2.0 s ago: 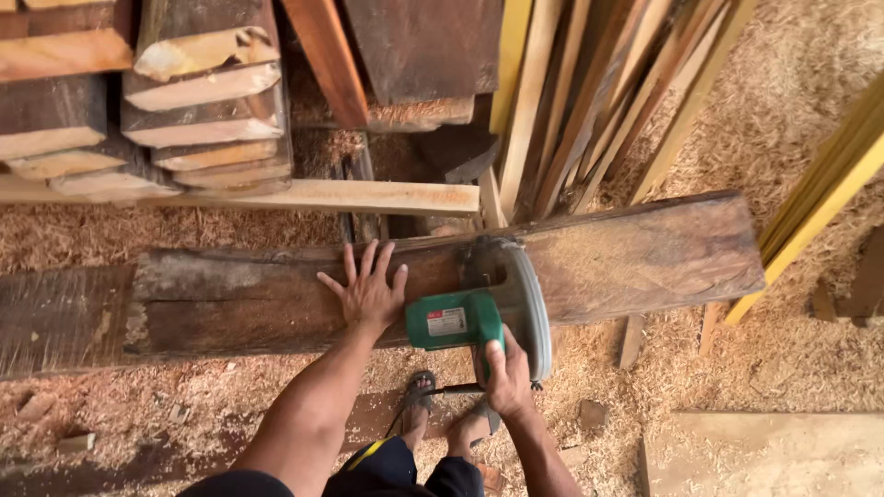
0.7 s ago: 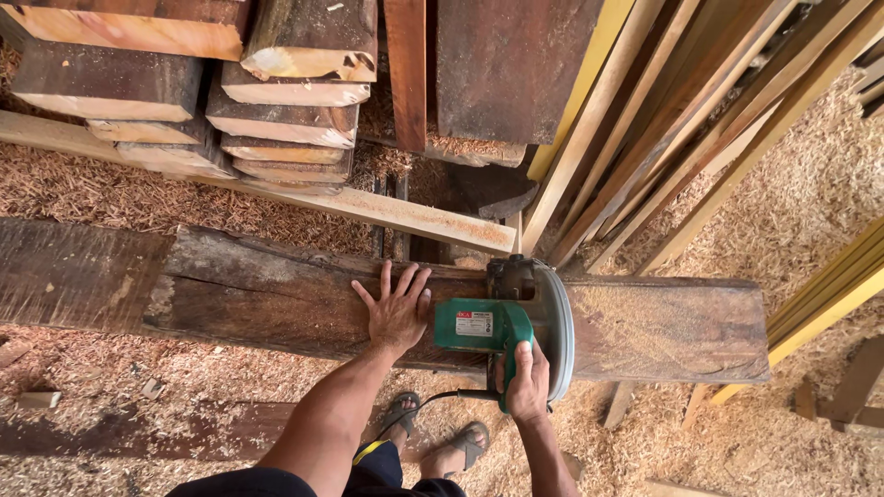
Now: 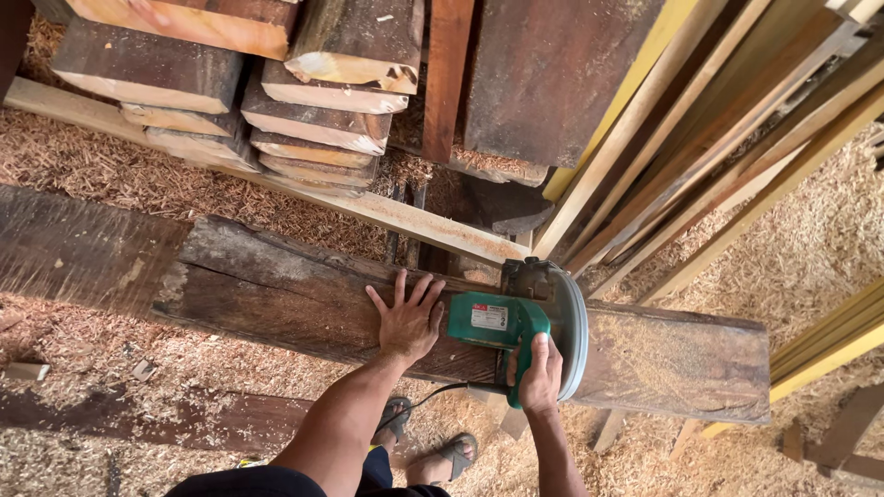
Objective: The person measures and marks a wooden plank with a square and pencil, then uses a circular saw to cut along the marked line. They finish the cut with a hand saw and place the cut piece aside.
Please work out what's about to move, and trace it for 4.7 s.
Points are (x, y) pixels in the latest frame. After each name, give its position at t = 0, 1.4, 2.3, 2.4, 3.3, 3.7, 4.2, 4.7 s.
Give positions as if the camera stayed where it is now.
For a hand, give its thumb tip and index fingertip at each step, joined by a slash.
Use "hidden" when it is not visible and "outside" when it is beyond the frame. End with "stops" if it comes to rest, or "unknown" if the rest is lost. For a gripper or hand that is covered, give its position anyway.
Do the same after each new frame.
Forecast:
green circular saw: (525, 329) (526, 299) (526, 295) (526, 294) (529, 271) (527, 264) (536, 243) (570, 272)
right hand: (546, 332)/(519, 343) (546, 302)/(521, 313) (513, 312)/(517, 303) (514, 312)/(517, 303) (519, 293)/(519, 282) (519, 285)/(521, 271) (526, 260)/(528, 246) (593, 248)/(566, 260)

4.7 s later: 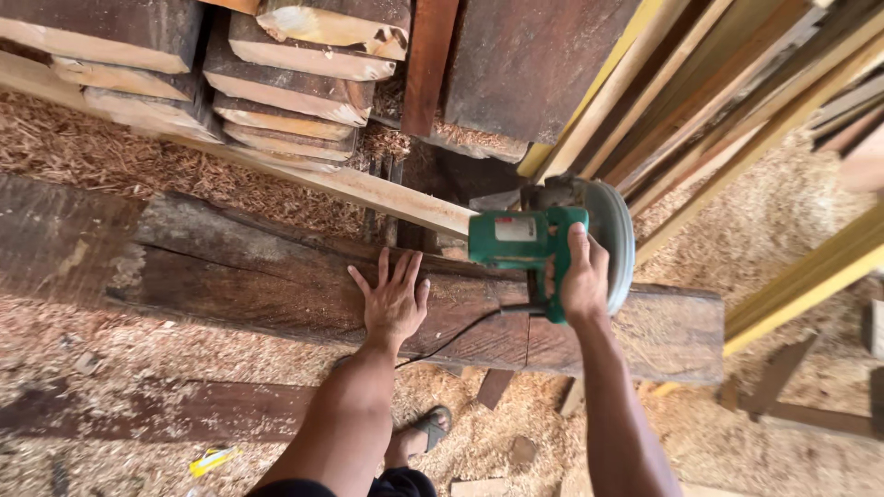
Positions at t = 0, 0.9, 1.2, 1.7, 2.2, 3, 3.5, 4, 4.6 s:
green circular saw: (555, 246) (487, 373) (492, 372) (507, 384) (501, 368) (487, 370) (496, 370) (500, 375) (499, 379)
left hand: (426, 281)/(416, 252) (424, 338)/(426, 267) (421, 338)/(424, 266) stops
right hand: (579, 222)/(550, 234) (521, 301)/(508, 338) (520, 297)/(506, 336) (509, 293)/(506, 343) (517, 286)/(507, 328) (511, 290)/(502, 335) (504, 289)/(500, 338) (503, 287)/(499, 339) (493, 287)/(488, 338)

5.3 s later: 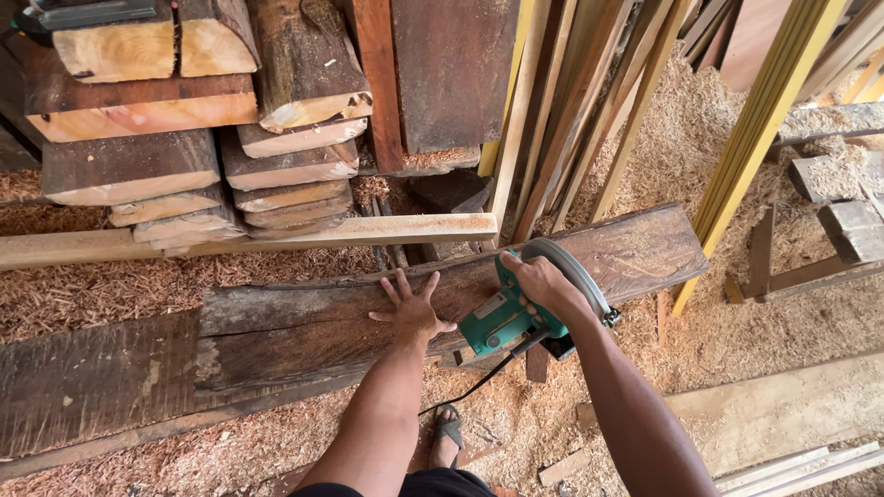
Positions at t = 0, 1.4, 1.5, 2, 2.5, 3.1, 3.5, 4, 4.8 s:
green circular saw: (533, 300) (320, 300) (310, 299) (316, 311) (302, 313) stops
hand saw with dark handle: outside outside outside outside outside outside outside outside (494, 194)
left hand: (460, 330)/(435, 271) (231, 327)/(205, 312) (229, 328)/(198, 311) (281, 315)/(259, 296) (231, 252)/(209, 227) outside (13, 127)/(3, 104) (15, 121)/(57, 93) (496, 245)/(504, 235)
right hand: (504, 255)/(519, 296) (309, 316)/(318, 305) (295, 316)/(307, 301) (300, 338)/(315, 321) (246, 209)/(250, 205) outside outside outside (524, 294)/(546, 271)

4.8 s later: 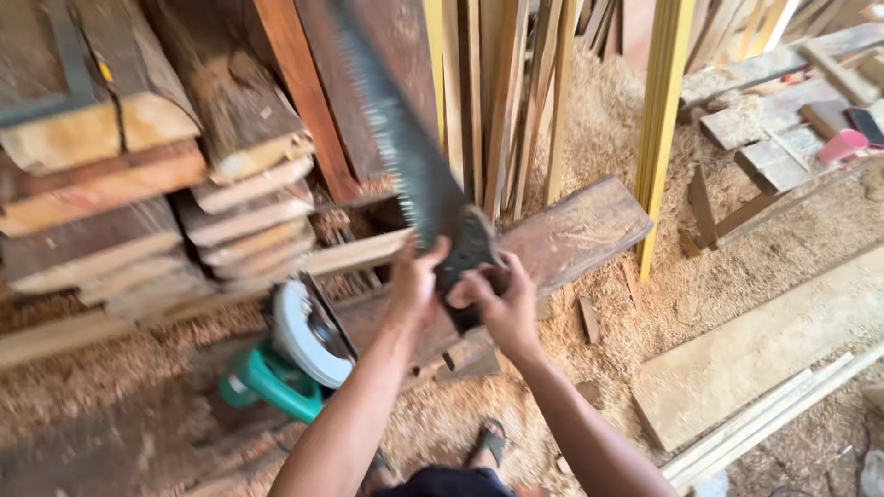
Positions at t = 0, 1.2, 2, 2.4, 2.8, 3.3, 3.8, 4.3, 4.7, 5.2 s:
hand saw with dark handle: (428, 193) (566, 254) (535, 286) (530, 285) (538, 296) (535, 294) (537, 295) (523, 282) (502, 263) (498, 260)
left hand: (443, 239)/(449, 228) (526, 267)/(482, 238) (489, 274)/(466, 260) (490, 275)/(469, 258) stops
right hand: (476, 273)/(491, 250) (598, 287)/(596, 281) (560, 314)/(557, 309) (559, 314)/(555, 312) (567, 324)/(561, 335) (565, 326)/(563, 332) (567, 324)/(562, 326) (553, 312)/(548, 320) (520, 280)/(523, 293) (510, 269)/(511, 284)

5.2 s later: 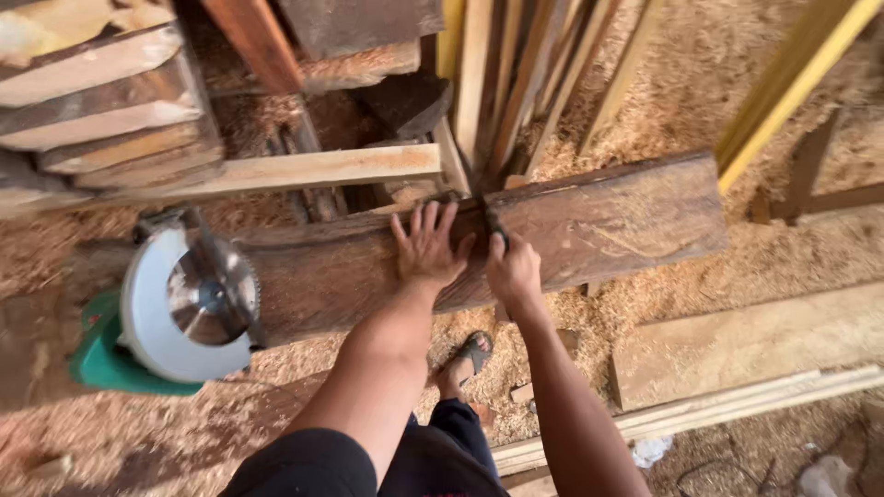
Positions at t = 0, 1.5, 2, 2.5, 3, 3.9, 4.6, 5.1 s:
hand saw with dark handle: (486, 214) (496, 248) (491, 230) (493, 244) (501, 257) (522, 334) (491, 253) (506, 291)
right hand: (497, 234)/(496, 248) (507, 291)/(507, 296) (504, 264)/(503, 280) (505, 283)/(504, 294) (516, 287)/(512, 302) (552, 399)/(555, 381) (506, 289)/(499, 306) (522, 340)/(517, 345)

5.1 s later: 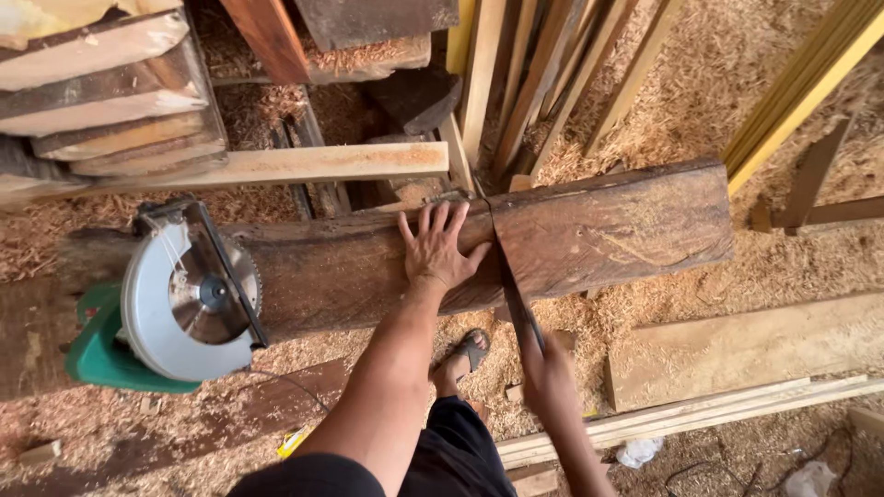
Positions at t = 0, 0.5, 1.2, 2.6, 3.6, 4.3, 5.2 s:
hand saw with dark handle: (514, 293) (522, 318) (500, 244) (515, 310) (495, 239) (524, 359) (490, 241)
right hand: (529, 342)/(523, 347) (541, 375)/(536, 362) (513, 277)/(510, 296) (537, 358)/(531, 369) (511, 288)/(508, 306) (543, 412)/(541, 395) (501, 276)/(498, 288)

